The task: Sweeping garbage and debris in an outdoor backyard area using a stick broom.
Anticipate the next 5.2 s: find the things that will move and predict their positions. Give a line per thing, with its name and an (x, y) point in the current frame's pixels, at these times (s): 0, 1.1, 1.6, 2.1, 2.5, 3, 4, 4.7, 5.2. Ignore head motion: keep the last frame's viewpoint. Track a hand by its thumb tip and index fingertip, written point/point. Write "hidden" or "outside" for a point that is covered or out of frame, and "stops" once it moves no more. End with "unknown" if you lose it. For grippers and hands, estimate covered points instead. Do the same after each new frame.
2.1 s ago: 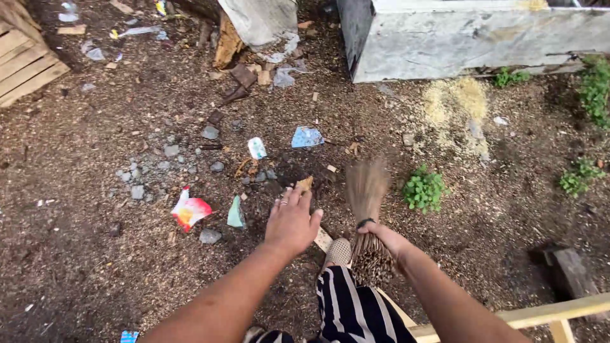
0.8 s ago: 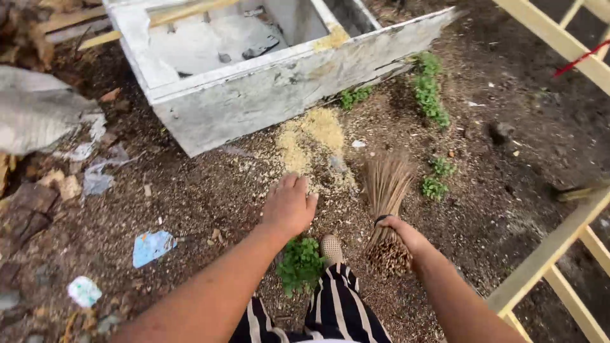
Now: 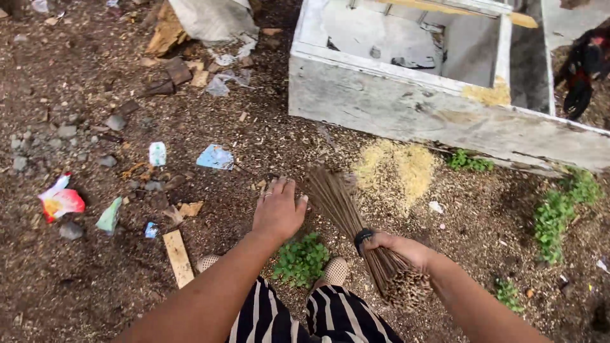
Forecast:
stick broom: (360, 235) (275, 151) (254, 112) (200, 60) (231, 36) (211, 65) (100, 146) (158, 77) (199, 104)
small white and teal packet: (157, 153) (157, 153) (157, 153) (157, 153) (157, 153) (157, 153) (15, 132) (88, 200) (88, 200)
light blue wrapper: (215, 157) (215, 157) (215, 157) (207, 156) (201, 155) (191, 153) hidden (105, 206) (105, 206)
crumpled clear plastic: (223, 84) (223, 84) (223, 84) (223, 84) (203, 65) (146, 11) (131, 68) (131, 68) (142, 68)
left hand: (303, 199)/(289, 181) (200, 127)/(189, 122) (193, 106)/(178, 111) (166, 67)/(160, 74) (151, 31)/(145, 39) (162, 60)/(156, 76) (68, 151)/(59, 165) (101, 99)/(99, 111) (116, 102)/(111, 113)
right hand: (368, 246)/(361, 236) (266, 154)/(275, 170) (257, 111)/(261, 108) (207, 52)/(201, 67) (238, 27)/(239, 40) (220, 50)/(214, 65) (108, 133)/(121, 149) (167, 55)/(175, 75) (197, 105)/(213, 111)

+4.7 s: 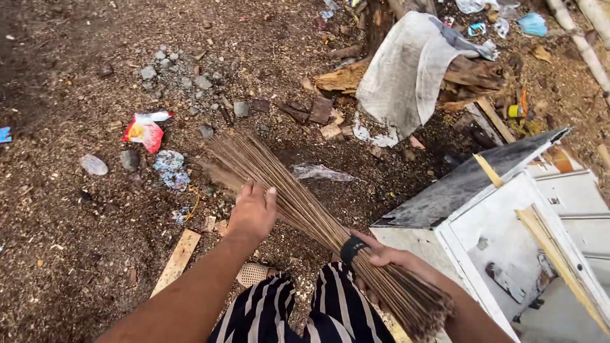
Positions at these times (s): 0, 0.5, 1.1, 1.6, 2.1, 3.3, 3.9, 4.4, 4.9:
stick broom: (338, 240) (334, 236) (262, 255) (318, 209) (379, 197) (321, 183) (130, 185) (120, 189) (114, 145)
red and white snack wrapper: (145, 131) (145, 131) (145, 131) (145, 131) (145, 131) (145, 131) (145, 131) (145, 131) outside
small white and teal packet: (169, 159) (169, 159) (169, 159) (169, 159) (169, 159) (169, 159) (107, 181) (32, 208) (52, 205)
crumpled clear plastic: (322, 172) (321, 169) (348, 180) (348, 180) (348, 180) (348, 180) outside outside hidden
left hand: (271, 189)/(257, 181) (279, 200)/(264, 191) (303, 182)/(289, 169) (280, 180)/(264, 171) (291, 159)/(278, 150) (202, 155)/(187, 159) (87, 201)/(79, 201) (59, 203)/(54, 202) (50, 174)/(38, 176)
right hand: (373, 256)/(350, 238) (336, 252)/(337, 242) (293, 280)/(283, 238) (334, 234)/(328, 206) (375, 200)/(385, 192) (325, 197)/(324, 197) (144, 196)/(142, 197) (137, 194)/(147, 184) (137, 143)/(133, 131)

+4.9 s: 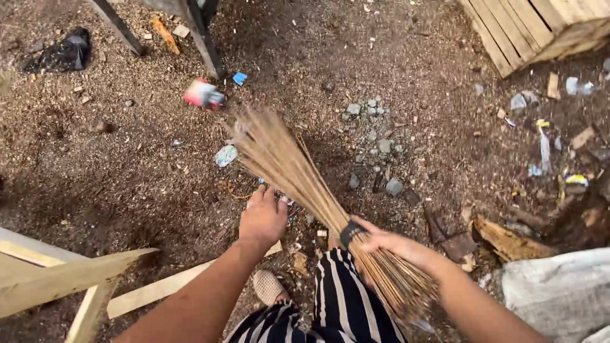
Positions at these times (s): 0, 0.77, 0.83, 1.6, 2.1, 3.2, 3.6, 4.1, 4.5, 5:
stick broom: (338, 221) (390, 183) (391, 180) (342, 141) (483, 150) outside outside outside outside outside
red and white snack wrapper: (203, 94) (205, 15) stops
pale green wrapper: hidden (213, 87) (208, 89) (164, 124) (164, 124) hidden hidden hidden hidden hidden
long clear wrapper with yellow tip: (544, 147) (544, 147) (544, 147) (544, 147) (544, 147) (544, 147) (544, 147) outside (516, 125) (516, 125)
left hand: (282, 201)/(270, 187) (301, 163)/(284, 161) (309, 156)/(292, 154) (322, 113)/(308, 107) (435, 124)/(422, 112) outside outside outside outside outside
right hand: (361, 245)/(354, 215) (420, 187)/(391, 168) (406, 180)/(386, 178) (351, 155)/(350, 165) (481, 167)/(463, 176) outside outside outside outside outside

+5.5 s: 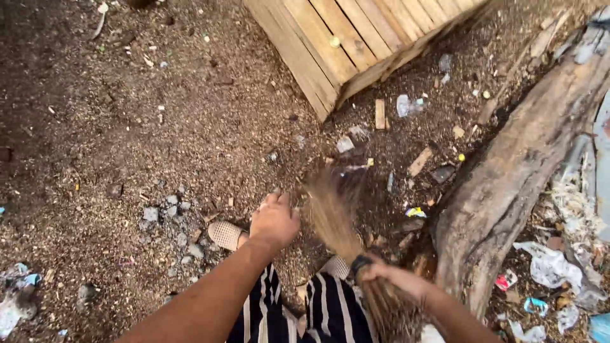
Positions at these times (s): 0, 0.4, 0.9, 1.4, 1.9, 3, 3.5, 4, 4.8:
stick broom: (355, 257) (318, 213) (141, 199) (183, 6) outside outside outside outside outside
left hand: (298, 208)/(288, 189) (237, 163)/(225, 154) (140, 139)/(124, 133) (94, 28)/(73, 20) outside outside outside outside outside
right hand: (369, 272)/(372, 253) (340, 232)/(335, 213) (159, 193)/(171, 184) (174, 19)/(181, 34) outside outside outside outside outside

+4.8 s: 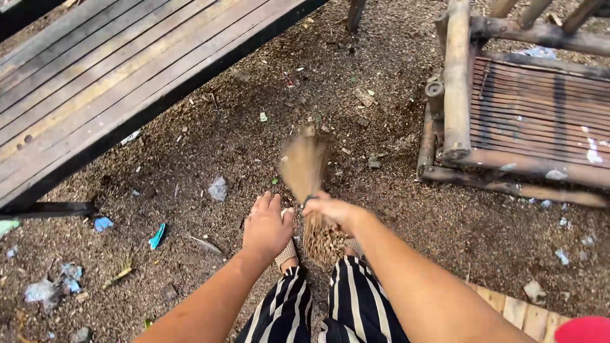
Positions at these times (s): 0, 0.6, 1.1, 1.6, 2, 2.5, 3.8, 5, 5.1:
stick broom: (312, 198) (333, 251) (554, 294) outside outside outside outside outside outside
left hand: (290, 211)/(275, 195) (366, 197)/(358, 177) (509, 205)/(496, 185) outside outside outside outside outside outside
right hand: (306, 214)/(310, 197) (360, 276)/(346, 253) (585, 320)/(548, 318) outside outside outside outside outside outside

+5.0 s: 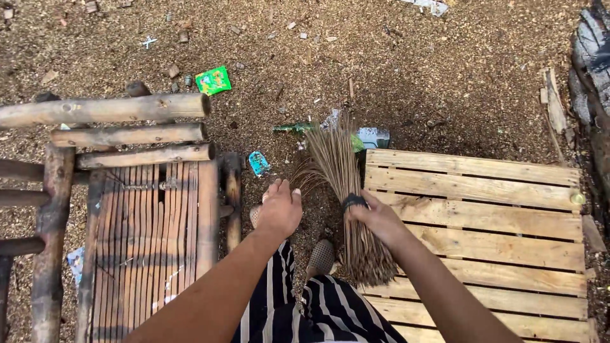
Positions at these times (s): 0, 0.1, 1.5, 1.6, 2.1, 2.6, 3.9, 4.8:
stick broom: (351, 198) (356, 211) (296, 161) (282, 141) (339, 107) (316, 107) (320, 29) outside
teal plastic cup: (258, 163) (258, 163) (254, 146) (253, 149) (254, 87) stops
green glass bottle: (295, 127) (295, 127) (295, 127) (295, 127) (295, 127) (295, 127) (319, 23) outside
clear glass bottle: (371, 138) (371, 138) (371, 138) (371, 138) (371, 138) (376, 79) (391, 63) (391, 63)
pale green printed pouch: (344, 147) (344, 147) (344, 147) (344, 147) (344, 147) (342, 74) outside outside
white plastic strip: (427, 5) (427, 5) (427, 5) (427, 5) (427, 5) (427, 5) (427, 5) outside
left hand: (297, 191)/(284, 180) (300, 185)/(288, 174) (262, 102)/(257, 100) (260, 100)/(256, 99) (264, 82)/(259, 81) (272, 76)/(267, 75) (301, 9)/(285, 10) outside
right hand: (355, 211)/(362, 196) (359, 226)/(367, 208) (303, 156)/(312, 158) (284, 137)/(296, 134) (337, 121)/(357, 109) (304, 98)/(312, 114) (332, 22)/(319, 43) outside

